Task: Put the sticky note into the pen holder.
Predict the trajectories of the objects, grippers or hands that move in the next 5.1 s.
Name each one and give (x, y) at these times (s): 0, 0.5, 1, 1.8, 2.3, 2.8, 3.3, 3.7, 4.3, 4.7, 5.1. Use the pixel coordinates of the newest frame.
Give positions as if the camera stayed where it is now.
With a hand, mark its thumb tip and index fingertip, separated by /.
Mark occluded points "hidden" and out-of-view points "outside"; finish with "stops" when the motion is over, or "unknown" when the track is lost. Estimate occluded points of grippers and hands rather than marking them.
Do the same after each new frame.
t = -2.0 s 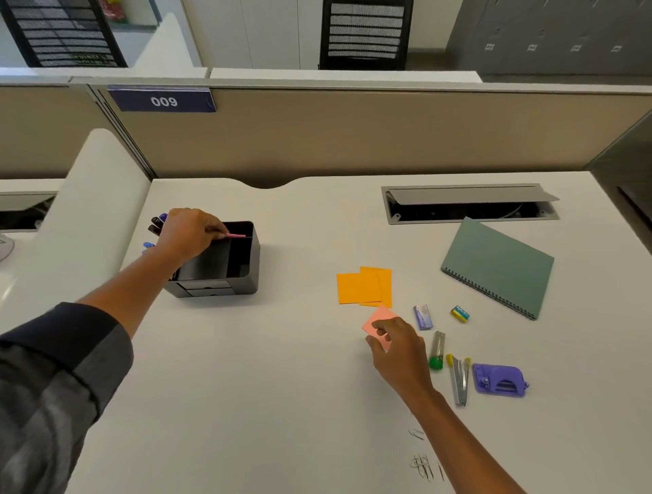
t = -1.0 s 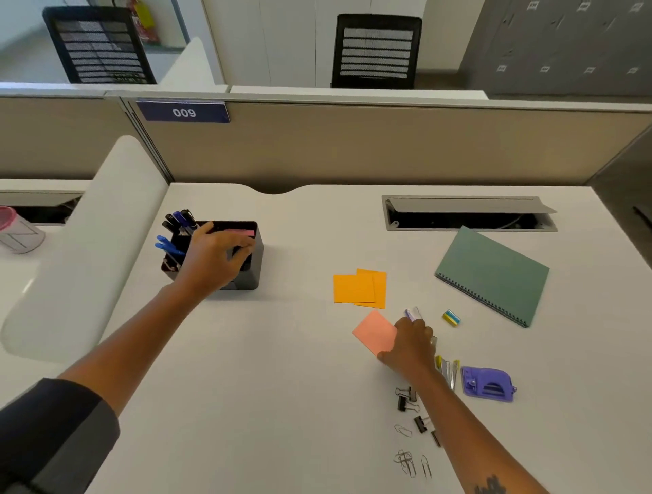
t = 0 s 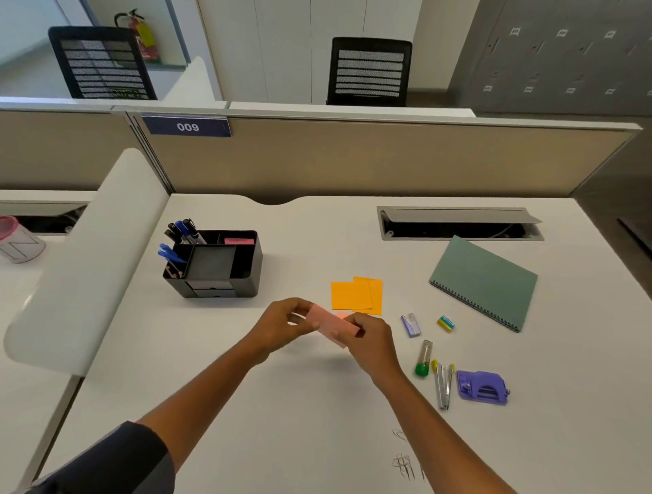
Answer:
salmon sticky note: (331, 325) (318, 331) (226, 216) (243, 236) (242, 235) (242, 235) (242, 235) (242, 235) hidden hidden hidden
salmon sticky note: hidden hidden (343, 325) (343, 325) (349, 327) (338, 333) (300, 296) (230, 220) (242, 234) stops
left hand: (318, 325)/(315, 307) (309, 320)/(310, 304) (216, 204)/(223, 201) (237, 231)/(246, 220) (247, 236)/(252, 228) (307, 325)/(308, 301) (284, 293)/(283, 288) (212, 211)/(215, 206) (225, 226)/(231, 225) (230, 218)/(234, 210) (245, 256)/(248, 246)
right hand: (335, 332)/(339, 330) (324, 334)/(330, 316) (331, 321)/(339, 303) (354, 336)/(363, 318) (352, 343)/(367, 320) (345, 349)/(351, 340) (319, 329)/(329, 313) (328, 344)/(335, 332) (346, 338)/(351, 328) (359, 324)/(364, 311) (352, 303)/(345, 276)

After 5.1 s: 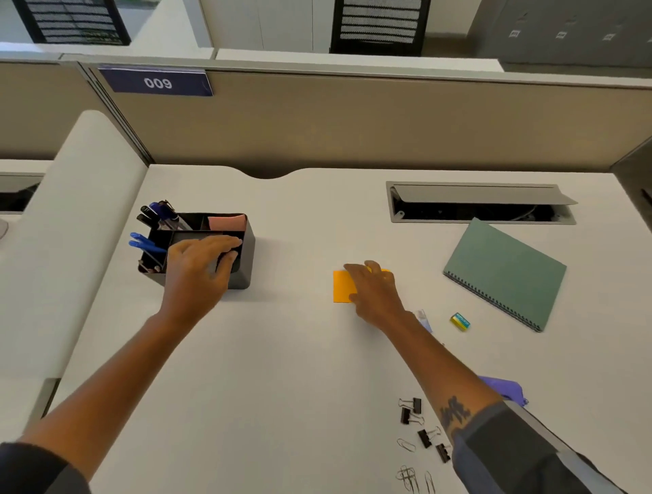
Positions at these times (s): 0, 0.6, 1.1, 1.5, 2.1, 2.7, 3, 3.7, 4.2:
orange sticky note: (347, 286) (346, 298) (295, 291) (213, 207) (218, 214) (220, 220) (226, 227) stops
orange sticky note: (388, 274) (388, 274) (388, 274) (388, 274) (388, 274) (388, 274) (388, 274) (368, 296) (341, 312)
left hand: (230, 252)/(234, 239) (276, 281)/(278, 265) (278, 280)/(278, 270) (192, 195)/(197, 190) (200, 194)/(204, 190) (198, 208)/(207, 202) (207, 202)/(217, 192) (209, 227)/(209, 215) (281, 287)/(282, 260)
right hand: (356, 298)/(348, 267) (353, 295)/(345, 287) (310, 306)/(319, 277) (336, 329)/(342, 309) (349, 328)/(352, 316) (346, 323)/(348, 312) (358, 317)/(362, 303) (367, 318)/(372, 272) (347, 309)/(342, 275)

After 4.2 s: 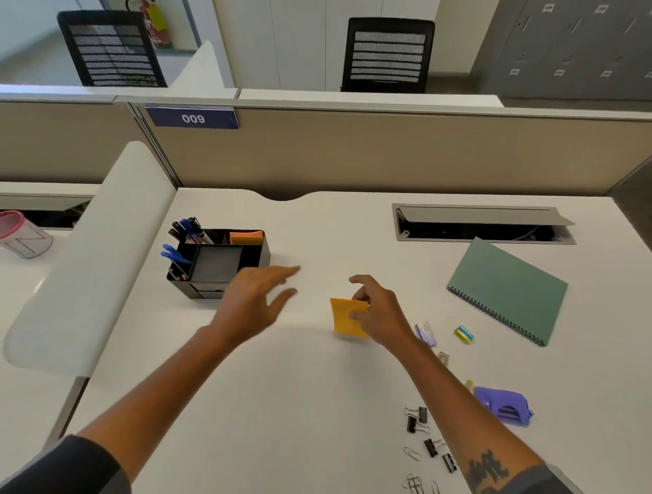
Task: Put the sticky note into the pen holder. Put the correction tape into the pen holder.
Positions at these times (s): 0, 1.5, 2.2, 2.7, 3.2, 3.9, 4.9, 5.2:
orange sticky note: (349, 317) (239, 233) (234, 234) (247, 238) stops
yellow and silver stapler: (470, 386) (470, 386) (470, 386) (470, 386) (470, 386) (458, 391) (360, 353) (295, 344)
left hand: (295, 291)/(297, 267) (223, 223)/(226, 221) (211, 227)/(222, 222) (228, 226)/(239, 217) (238, 238)/(239, 223) (251, 311)/(253, 287) (358, 364)/(356, 318) (310, 346)/(306, 303)
right hand: (355, 317)/(350, 285) (346, 336)/(347, 312) (350, 346)/(349, 327) (353, 358)/(352, 340) (386, 371)/(388, 353) (451, 392)/(463, 380) (355, 352)/(369, 312) (305, 347)/(324, 286)

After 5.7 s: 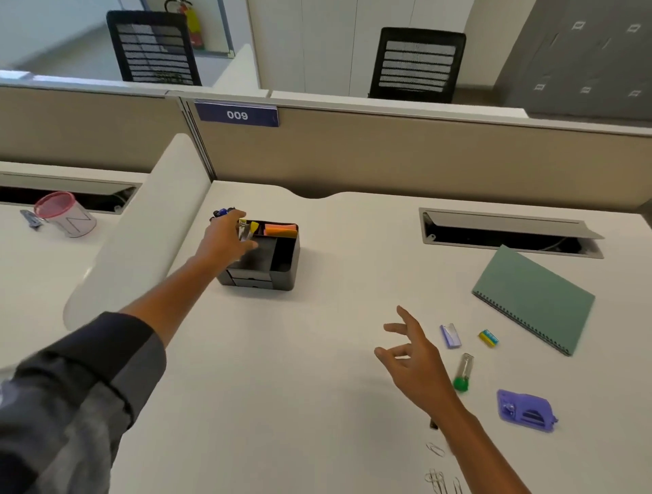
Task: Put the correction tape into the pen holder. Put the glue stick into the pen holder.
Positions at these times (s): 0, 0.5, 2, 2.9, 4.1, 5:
yellow and silver stapler: (247, 231) (254, 244) (252, 244) (243, 246) stops
glue stick with green cap: (464, 373) (464, 373) (467, 369) (346, 324) hidden hidden
left hand: (258, 246)/(243, 216) (255, 256)/(242, 235) (253, 243)/(238, 229) (334, 333)/(340, 314) (282, 250)/(288, 236) (281, 256)/(284, 237)
right hand: (377, 352)/(397, 309) (400, 357)/(415, 321) (460, 378)/(479, 372) (342, 332)/(356, 317) (407, 358)/(414, 344) (444, 368)/(452, 359)

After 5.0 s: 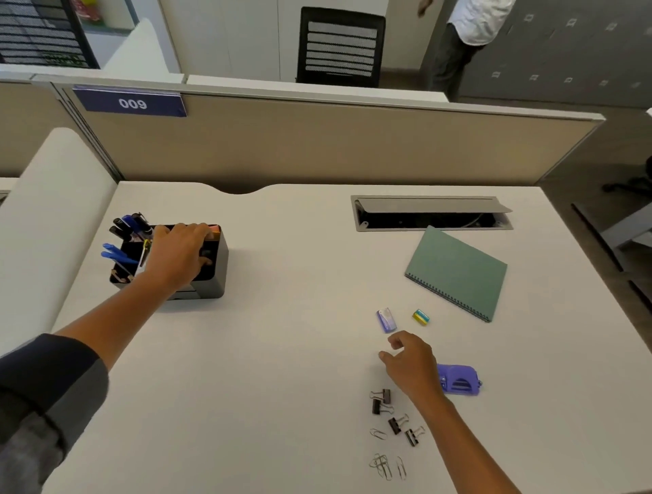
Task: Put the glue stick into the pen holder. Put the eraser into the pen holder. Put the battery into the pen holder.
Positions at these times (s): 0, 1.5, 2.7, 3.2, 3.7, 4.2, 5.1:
purple and white eraser: (386, 320) (229, 285) (177, 260) (170, 260) stops
small yellow and teal battery: (421, 317) (421, 317) (421, 317) (422, 315) (324, 327) (268, 332) (181, 256)
left hand: (202, 262)/(203, 240) (225, 282)/(222, 275) (179, 270)/(183, 243) (166, 275)/(168, 238) (288, 331)/(283, 309) (272, 331)/(270, 318) (178, 255)/(176, 248)
right hand: (382, 353)/(389, 343) (260, 331)/(279, 286) (395, 362)/(399, 351) (428, 345)/(416, 312) (324, 341)/(317, 311) (266, 348)/(259, 314) (358, 375)/(356, 349)

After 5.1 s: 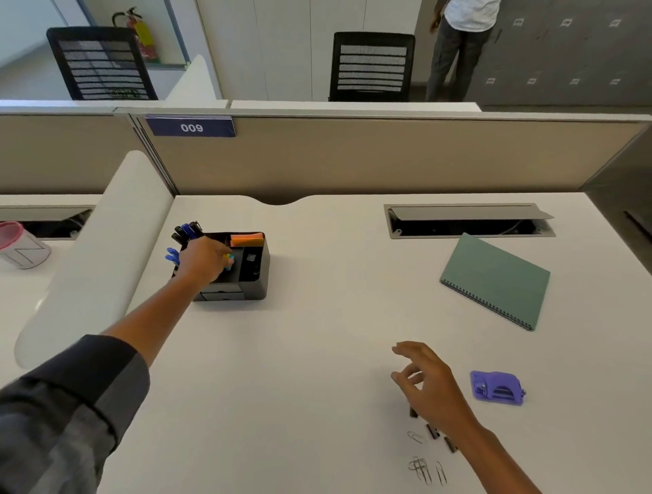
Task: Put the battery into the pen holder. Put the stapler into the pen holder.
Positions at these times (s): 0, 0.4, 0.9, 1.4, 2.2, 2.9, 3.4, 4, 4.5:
purple hole punch: (497, 387) (497, 387) (497, 387) (499, 387) (493, 385) (347, 358) (267, 277) (248, 258) (253, 264)
left hand: (227, 259)/(225, 253) (234, 256)/(227, 247) (240, 262)/(229, 254) (240, 255)/(223, 247) (307, 328)/(311, 312) (335, 328)/(336, 346) (268, 283)/(256, 259) (247, 268)/(248, 236) (259, 276)/(256, 249)
right hand: (394, 375)/(392, 350) (423, 371)/(422, 348) (455, 374)/(456, 354) (500, 394)/(499, 360) (484, 400)/(499, 392) (332, 365)/(345, 340) (333, 346)/(336, 305) (369, 377)/(369, 346) (374, 381)/(374, 355)

